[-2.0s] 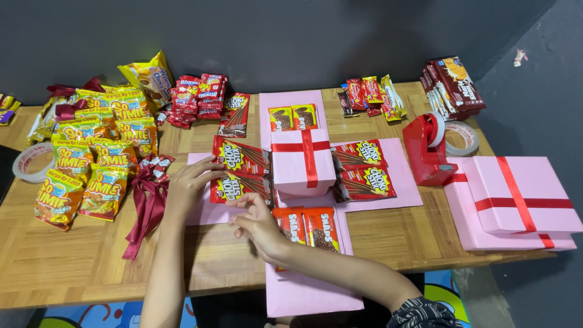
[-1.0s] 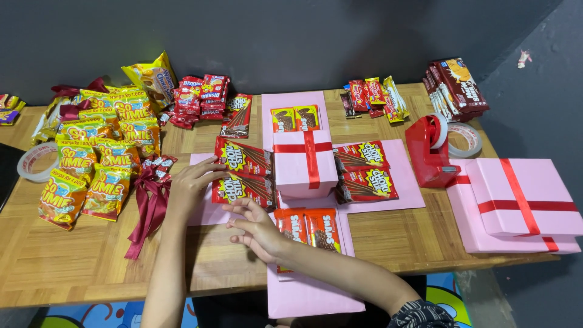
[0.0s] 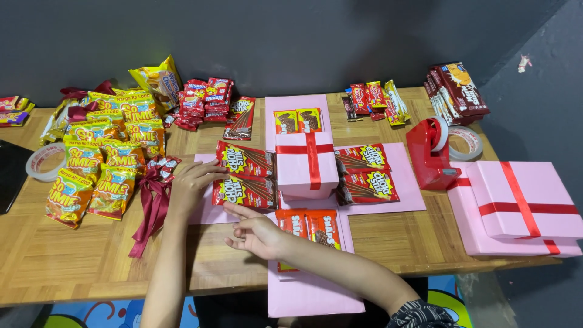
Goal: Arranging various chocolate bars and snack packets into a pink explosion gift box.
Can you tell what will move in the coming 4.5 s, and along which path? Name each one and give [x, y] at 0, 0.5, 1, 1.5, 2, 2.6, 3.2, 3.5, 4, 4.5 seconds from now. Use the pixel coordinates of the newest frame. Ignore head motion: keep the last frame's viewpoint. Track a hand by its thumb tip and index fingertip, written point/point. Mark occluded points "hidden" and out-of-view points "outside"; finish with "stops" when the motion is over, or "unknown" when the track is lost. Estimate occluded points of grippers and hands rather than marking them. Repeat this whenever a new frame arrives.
piece of clear tape: hidden hidden hidden hidden hidden hidden [451, 156] [452, 163] [451, 175] [452, 179]
left hand: [216, 176]/[226, 178] [216, 176]/[227, 177] [216, 177]/[228, 179] [216, 176]/[227, 180] [217, 177]/[229, 180] [219, 177]/[232, 180] [223, 178]/[231, 179] [227, 181]/[231, 179] [222, 178]/[231, 179] [220, 177]/[232, 182]
right hand: [234, 228]/[225, 206] [231, 241]/[221, 229] [228, 211]/[230, 203] [232, 202]/[226, 196] [250, 216]/[240, 196] [451, 166]/[451, 164] [454, 159]/[452, 167] [456, 167]/[452, 172] [454, 176]/[450, 180] [453, 179]/[454, 183]

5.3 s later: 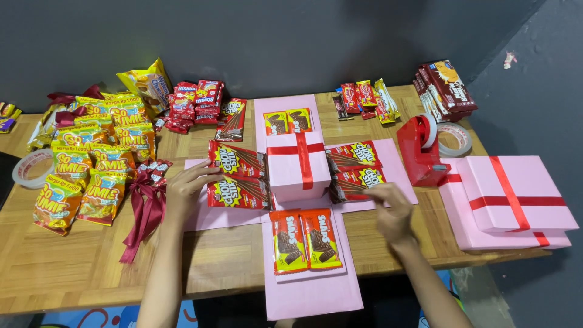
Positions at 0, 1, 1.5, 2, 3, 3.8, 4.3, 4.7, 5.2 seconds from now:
piece of clear tape: [366, 193] [251, 187] [254, 209] [256, 208] [254, 208] [256, 208] [251, 207] hidden hidden
right hand: [369, 193]/[363, 193] [255, 220]/[246, 181] [261, 225]/[259, 203] [262, 221]/[260, 200] [261, 218]/[256, 203] [263, 215]/[260, 198] [257, 223]/[246, 207] [250, 215]/[251, 205] [252, 207]/[248, 204]

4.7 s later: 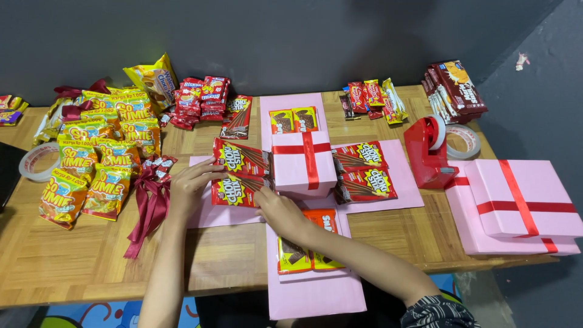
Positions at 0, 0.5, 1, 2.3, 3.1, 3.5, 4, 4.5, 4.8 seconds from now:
piece of clear tape: hidden hidden hidden [448, 164] [451, 175] [454, 180] [295, 214] [214, 182] [220, 142]
right hand: [255, 214]/[256, 204] [257, 206]/[253, 203] [317, 212]/[313, 213] [451, 168]/[451, 176] [451, 178]/[452, 185] [453, 179]/[457, 182] [297, 215]/[293, 213] [215, 187]/[213, 176] [219, 144]/[220, 137]

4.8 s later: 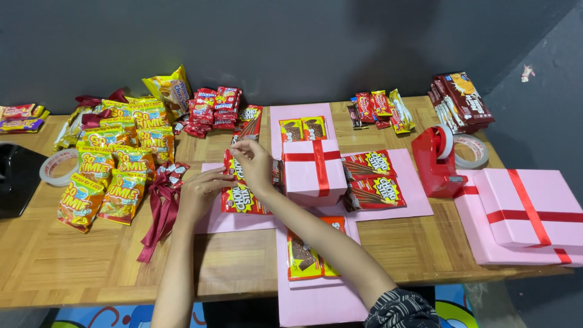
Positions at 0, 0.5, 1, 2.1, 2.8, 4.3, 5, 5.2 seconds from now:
right hand: [232, 151]/[232, 144] [237, 150]/[238, 147] [236, 149]/[237, 145] [236, 155]/[235, 148] [235, 156]/[239, 151] [238, 152]/[239, 151] [372, 145]/[364, 136] [433, 150]/[434, 144]

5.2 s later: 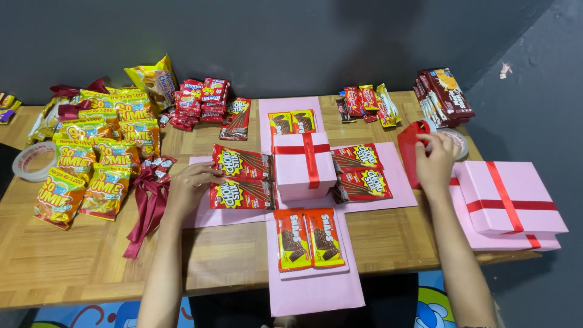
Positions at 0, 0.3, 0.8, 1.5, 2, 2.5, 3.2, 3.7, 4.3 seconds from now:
piece of clear tape: hidden hidden [433, 158] [440, 175] [441, 179] [261, 234] [250, 140] [252, 143] [254, 146]
right hand: [417, 143]/[418, 137] [427, 158]/[434, 155] [438, 163]/[436, 166] [440, 174]/[446, 190] [440, 180]/[441, 181] [259, 241]/[257, 237] [243, 151]/[248, 127] [246, 152]/[251, 131] [250, 154]/[254, 134]

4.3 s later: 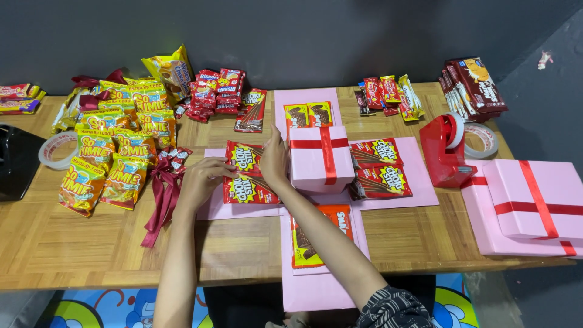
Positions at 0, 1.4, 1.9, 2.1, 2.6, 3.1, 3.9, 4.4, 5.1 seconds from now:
right hand: [267, 146]/[271, 126] [269, 142]/[275, 126] [262, 138]/[260, 137] [263, 137]/[261, 137] [268, 142]/[271, 116] [268, 148]/[276, 118] [263, 145]/[267, 139] [263, 145]/[267, 149] [242, 155]/[242, 143]

